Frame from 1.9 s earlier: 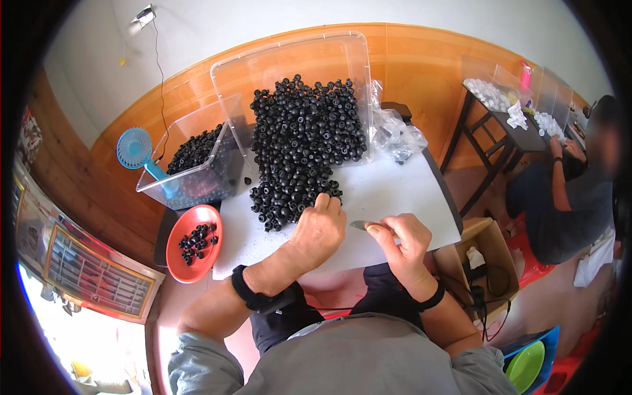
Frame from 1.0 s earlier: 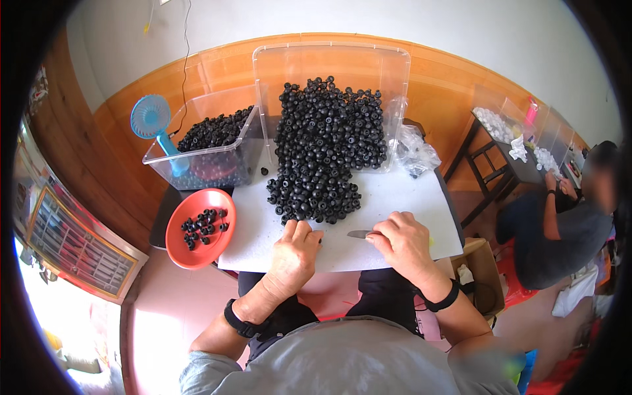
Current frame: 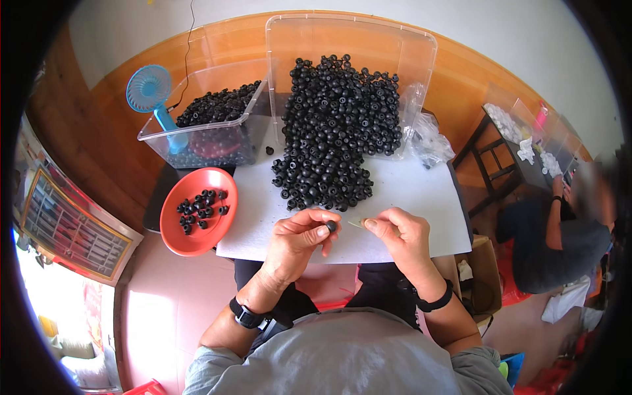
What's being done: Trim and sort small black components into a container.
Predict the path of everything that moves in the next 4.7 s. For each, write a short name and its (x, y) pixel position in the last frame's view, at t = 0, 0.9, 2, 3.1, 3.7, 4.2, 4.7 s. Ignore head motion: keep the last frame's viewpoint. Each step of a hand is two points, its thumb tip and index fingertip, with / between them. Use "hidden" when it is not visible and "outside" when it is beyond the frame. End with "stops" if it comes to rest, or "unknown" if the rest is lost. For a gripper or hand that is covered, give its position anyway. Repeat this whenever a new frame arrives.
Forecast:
small knife with yellow-green handle: (362, 224) (349, 228) (348, 233) (345, 239) (348, 245) (345, 247) (343, 248)
small black round component: (331, 226) (333, 231) (331, 232) (332, 233) (308, 231) hidden hidden
left hand: (327, 227)/(336, 217) (331, 232)/(343, 221) (330, 234)/(342, 223) (330, 233)/(342, 225) (303, 236)/(314, 221) (269, 218)/(273, 204) (283, 219)/(285, 210)
right hand: (370, 219)/(380, 224) (354, 228)/(375, 238) (353, 231)/(374, 239) (350, 234)/(371, 241) (350, 242)/(369, 244) (348, 245)/(368, 246) (346, 246)/(366, 245)

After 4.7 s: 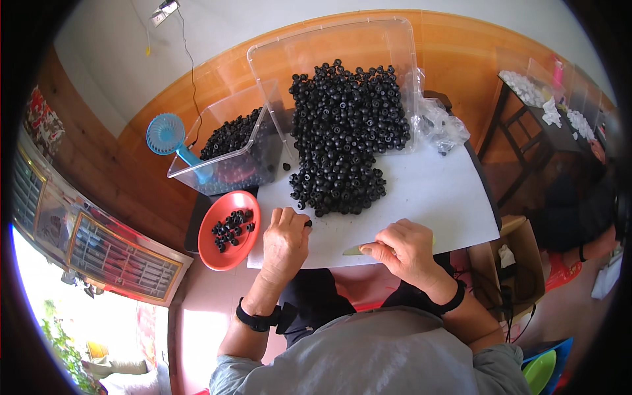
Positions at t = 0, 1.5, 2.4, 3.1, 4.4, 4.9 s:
small knife with yellow-green handle: (360, 250) (370, 229) (370, 231) (364, 241) hidden (345, 245)
small black round component: (308, 223) (349, 233) (349, 234) (346, 235) hidden hidden
left hand: (306, 229)/(306, 220) (345, 234)/(354, 220) (344, 236)/(355, 222) (343, 234)/(353, 225) (304, 212)/(301, 207) (296, 219)/(294, 217)
right hand: (363, 248)/(383, 245) (375, 226)/(388, 229) (376, 227)/(388, 230) (369, 237)/(385, 238) (348, 244)/(365, 242) (349, 245)/(368, 244)

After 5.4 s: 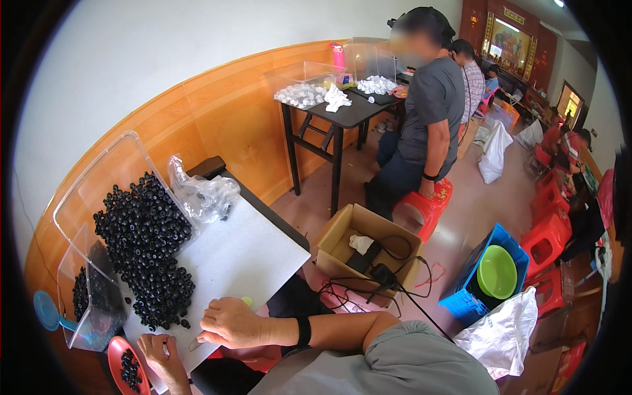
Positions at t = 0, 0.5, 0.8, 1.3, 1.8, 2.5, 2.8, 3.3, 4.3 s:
small knife with yellow-green handle: (199, 341) (200, 342) (200, 343) (200, 342) (197, 338) (198, 341) (201, 310) (202, 319) (200, 318)
small black round component: hidden hidden (163, 345) (174, 340) (177, 337) (182, 332) (177, 334) (174, 325) (181, 331)
left hand: (168, 342)/(166, 340) (166, 348)/(162, 345) (159, 348)/(158, 345) (174, 346)/(169, 339) (200, 348)/(199, 343) (187, 341)/(183, 330) (181, 340)/(179, 330) (176, 328)/(172, 317) (181, 332)/(178, 322)

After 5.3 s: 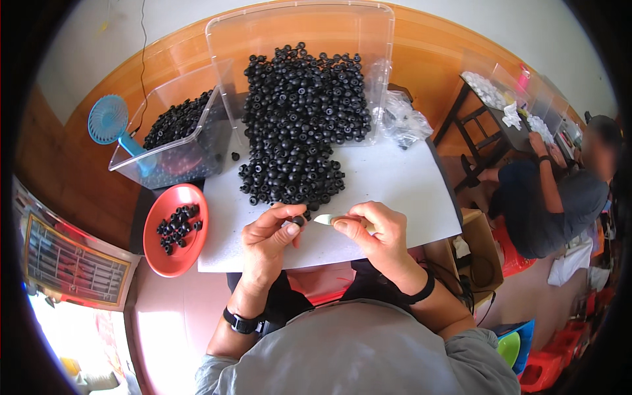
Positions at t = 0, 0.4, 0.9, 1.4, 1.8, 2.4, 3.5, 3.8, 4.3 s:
small knife with yellow-green handle: (332, 219) (333, 220) (330, 220) (324, 223) (322, 239) (325, 224) (325, 225) (311, 227) (309, 223)
small black round component: (297, 221) (303, 224) (305, 226) (304, 226) (304, 231) (305, 228) (305, 229) (289, 231) (289, 229)
left hand: (298, 226)/(302, 209) (300, 228)/(308, 212) (305, 229)/(313, 213) (302, 230)/(311, 214) (303, 231)/(312, 219) (303, 231)/(312, 215) (302, 232)/(312, 219) (285, 233)/(293, 220) (287, 229)/(292, 217)
right hand: (338, 220)/(353, 220) (339, 217)/(353, 217) (334, 221)/(350, 220) (329, 222)/(347, 224) (326, 237)/(342, 234) (329, 224)/(346, 225) (328, 227)/(344, 225) (316, 228)/(333, 227) (313, 228)/(332, 224)

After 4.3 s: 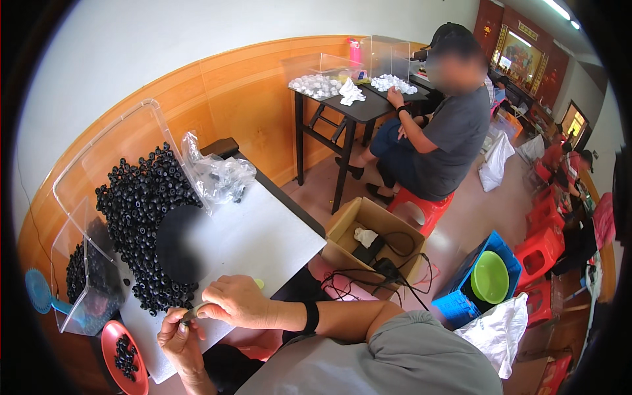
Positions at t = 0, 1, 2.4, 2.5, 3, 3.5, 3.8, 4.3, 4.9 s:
small knife with yellow-green handle: (196, 310) (198, 318) (197, 324) (198, 321) (203, 316) (206, 317) (208, 317) (203, 318) (260, 246)
small black round component: (187, 322) hidden (182, 325) (174, 329) hidden hidden hidden hidden hidden
left hand: (185, 323)/(183, 311) (187, 323)/(186, 313) (180, 326)/(177, 313) (174, 333)/(169, 318) (125, 360)/(119, 351) (181, 338)/(176, 331) (181, 330)/(177, 324) (208, 366)/(205, 360) (241, 351)/(239, 342)
right hand: (202, 312)/(213, 301) (203, 318)/(214, 306) (204, 320)/(214, 310) (207, 319)/(215, 309) (208, 316)/(218, 305) (210, 316)/(221, 305) (211, 315)/(223, 306) (208, 314)/(218, 305) (255, 262)/(267, 251)

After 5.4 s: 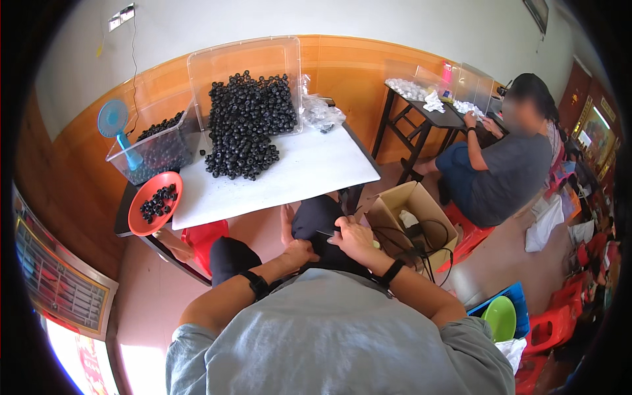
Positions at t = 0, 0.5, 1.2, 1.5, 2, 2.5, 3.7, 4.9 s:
small knife with yellow-green handle: (332, 235) (336, 231) (332, 243) (334, 244) (336, 245) (317, 226) hidden hidden
left hand: (315, 259)/(311, 255) (299, 248)/(298, 241) (307, 236)/(295, 239) (314, 265)/(307, 265) (306, 235)/(304, 226) (311, 231)/(312, 228) (314, 224)/(312, 221) (309, 209)/(307, 204)
right hand: (332, 238)/(339, 225) (335, 245)/(338, 236) (329, 252)/(338, 242) (343, 276)/(345, 272) (335, 255)/(342, 250) (319, 227)/(326, 224) (321, 234)/(321, 226) (313, 193)/(314, 197)

